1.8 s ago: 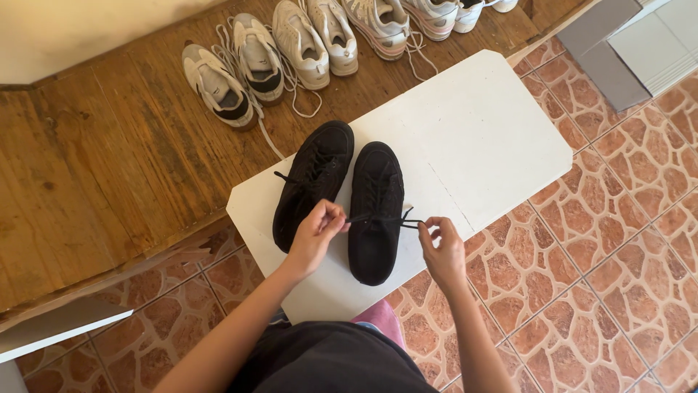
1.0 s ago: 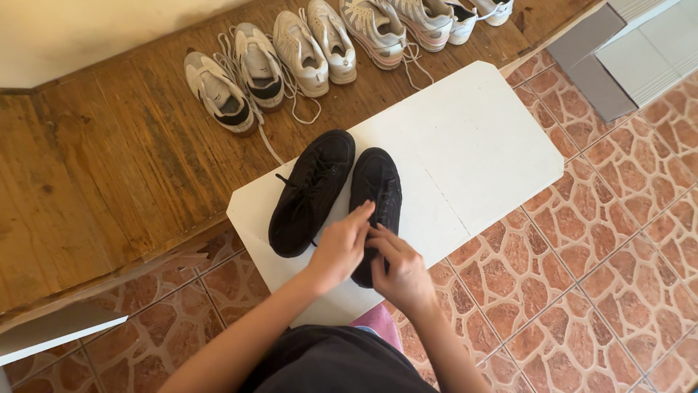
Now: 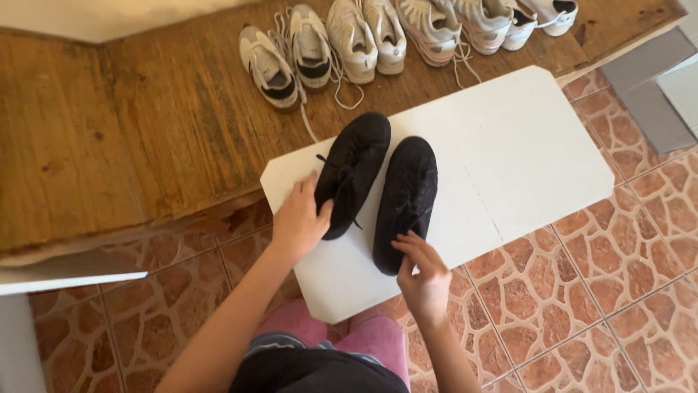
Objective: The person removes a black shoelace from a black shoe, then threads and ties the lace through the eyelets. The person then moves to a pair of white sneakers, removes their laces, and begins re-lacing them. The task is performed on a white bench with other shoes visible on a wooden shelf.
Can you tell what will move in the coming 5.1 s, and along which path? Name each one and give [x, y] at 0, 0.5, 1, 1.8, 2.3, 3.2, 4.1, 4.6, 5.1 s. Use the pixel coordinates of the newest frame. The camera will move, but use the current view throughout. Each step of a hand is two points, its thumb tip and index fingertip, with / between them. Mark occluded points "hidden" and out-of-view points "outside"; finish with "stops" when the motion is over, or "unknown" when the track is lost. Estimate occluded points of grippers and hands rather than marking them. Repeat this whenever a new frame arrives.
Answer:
black shoelace: [410, 203] [407, 197] [418, 190] [422, 205] [419, 212] [418, 213] [414, 210] [407, 214] [171, 107]
left hand: [328, 201]/[314, 165] [394, 194]/[395, 188] [419, 189]/[420, 167] [425, 203]/[417, 196] [398, 174]/[401, 177] [417, 209]/[411, 191] [424, 198]/[421, 193] [395, 193]/[392, 189] [327, 215]/[309, 185]
right hand: [411, 250]/[399, 240] [399, 242]/[406, 242] [421, 196]/[423, 186] [401, 238]/[408, 237] [467, 208]/[444, 207] [428, 210]/[434, 199] [415, 216]/[433, 197] [441, 226]/[441, 221] [402, 224]/[424, 195]

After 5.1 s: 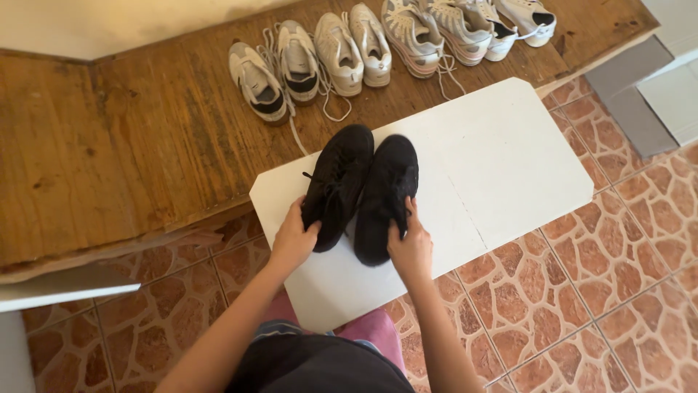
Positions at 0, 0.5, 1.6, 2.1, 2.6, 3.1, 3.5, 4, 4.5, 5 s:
black sneaker: [337, 186] [281, 161] [125, 140] stops
black sneaker: [386, 199] [336, 165] [170, 126] stops
white sneaker with black stripes: [256, 81] [256, 81] [256, 81] [256, 81] [256, 81] [265, 87] [322, 90] [372, 196] [369, 188] [374, 178]
white sneaker with black stripes: [297, 61] [297, 61] [297, 61] [297, 61] [297, 61] [304, 70] [365, 72] [420, 197] [436, 195] [436, 195]
white shoelace: [291, 116] [291, 116] [291, 116] [291, 116] [291, 116] [291, 116] [273, 111] [323, 136] [323, 136] [333, 141]
left hand: [319, 218]/[300, 189] [263, 227]/[246, 191] [74, 158]/[75, 150] [69, 135]/[91, 107] [235, 88]/[254, 81] [267, 109]/[251, 110] [311, 136]/[293, 112] [359, 248]/[340, 209] [370, 177]/[383, 141] [356, 145]/[358, 141]
right hand: [393, 226]/[413, 197] [350, 219]/[356, 170] [157, 101]/[169, 93] [210, 84]/[176, 85] [337, 79]/[319, 77] [318, 93]/[331, 81] [375, 126]/[397, 96] [430, 245]/[456, 211] [377, 180]/[384, 162] [360, 189]/[377, 165]

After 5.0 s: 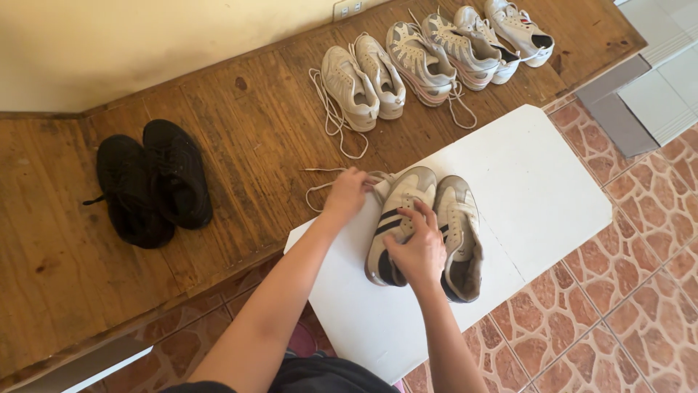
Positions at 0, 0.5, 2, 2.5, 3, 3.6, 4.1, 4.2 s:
white sneaker with black stripes: [398, 224] [405, 272] [409, 275] [409, 275] [411, 280] [376, 276] [369, 275] [369, 276]
white shoelace: [349, 183] [389, 210] [496, 263] [578, 308] [426, 233] [415, 215] [424, 253] [423, 255]
white shoelace: hidden hidden [473, 201] [506, 199] [511, 207] stops
left hand: [370, 184]/[372, 180] [379, 188]/[392, 187] [500, 255]/[518, 256] [576, 286]/[598, 294] [413, 233]/[420, 200] [363, 268]/[369, 225] [361, 267]/[369, 239] [363, 266]/[371, 242]
right hand: [387, 238]/[400, 211] [397, 292]/[403, 255] [458, 206]/[469, 194] [519, 220]/[518, 212] [428, 241]/[420, 219] [435, 194]/[422, 188] [430, 281]/[428, 256] [428, 269]/[428, 249]

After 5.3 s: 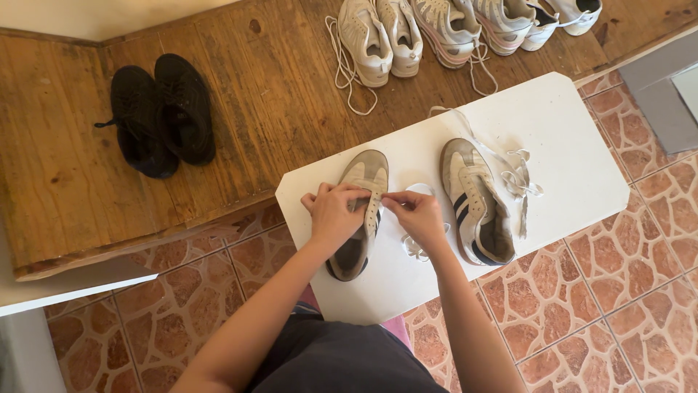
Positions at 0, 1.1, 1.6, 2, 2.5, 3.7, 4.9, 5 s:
white sneaker with black stripes: [358, 215] [359, 212] [356, 213] [361, 220] [354, 218] [396, 212] [391, 216] [391, 216]
white shoelace: [412, 224] [414, 212] [396, 192] [403, 196] [387, 190] [399, 187] [409, 190] [408, 190]
left hand: [369, 207]/[370, 198] [374, 201]/[372, 195] [369, 195]/[365, 192] [360, 195]/[358, 191] [354, 184]/[353, 183] [344, 171]/[343, 171] [404, 170]/[386, 124] [406, 175]/[383, 123]
right hand: [386, 203]/[387, 198] [384, 192]/[385, 189] [380, 196]/[382, 187] [372, 216]/[383, 203] [359, 201]/[364, 186] [422, 202]/[430, 204] [413, 165]/[407, 159] [415, 164]/[409, 161]

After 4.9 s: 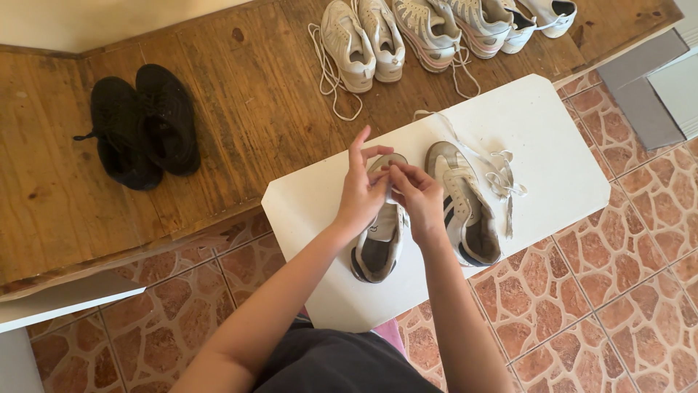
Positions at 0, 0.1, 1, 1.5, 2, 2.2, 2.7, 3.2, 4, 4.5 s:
white sneaker with black stripes: [378, 221] [378, 221] [378, 220] [381, 221] [380, 221] [379, 220] [376, 222] [379, 219] [378, 219] [390, 209]
white shoelace: [395, 194] [394, 194] [392, 194] [392, 195] [390, 190] [385, 188] [380, 193] [377, 184] [371, 190] [378, 182]
left hand: [389, 175]/[369, 130] [390, 180]/[366, 129] [364, 196]/[370, 189] [378, 199]/[375, 191] [369, 184]/[366, 184] [330, 167]/[338, 170] [361, 192]/[357, 183] [335, 177]/[336, 160] [370, 192]/[364, 180] [372, 175]/[367, 173]
right hand: [397, 169]/[392, 164] [399, 169]/[394, 166] [379, 196]/[384, 195] [382, 197]/[386, 196] [380, 199]/[385, 193] [379, 213]/[393, 196] [384, 214]/[402, 209] [392, 214]/[405, 203] [390, 214]/[393, 211] [401, 199]/[405, 201]

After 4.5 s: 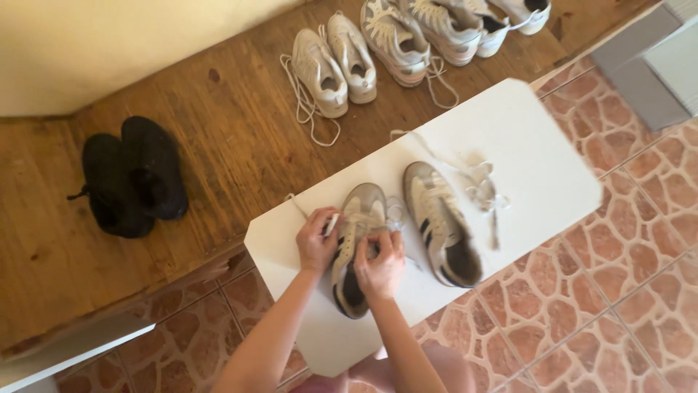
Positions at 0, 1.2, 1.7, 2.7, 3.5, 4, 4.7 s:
white sneaker with black stripes: [358, 249] [359, 227] [359, 227] [359, 227] [348, 214] [349, 208] [308, 134]
white shoelace: [347, 222] [372, 207] [369, 181] [407, 163] [358, 190] [350, 176] [379, 50]
left hand: [340, 216]/[336, 214] [350, 205]/[342, 212] [334, 187]/[325, 196] [373, 115]/[370, 151] [309, 84]/[327, 120] [280, 74]/[298, 122] outside
right hand: [368, 238]/[371, 239] [400, 215]/[399, 229] [421, 172]/[413, 190] [454, 178]/[441, 201] [333, 209]/[355, 209] [337, 214]/[359, 201] [406, 87]/[410, 150]

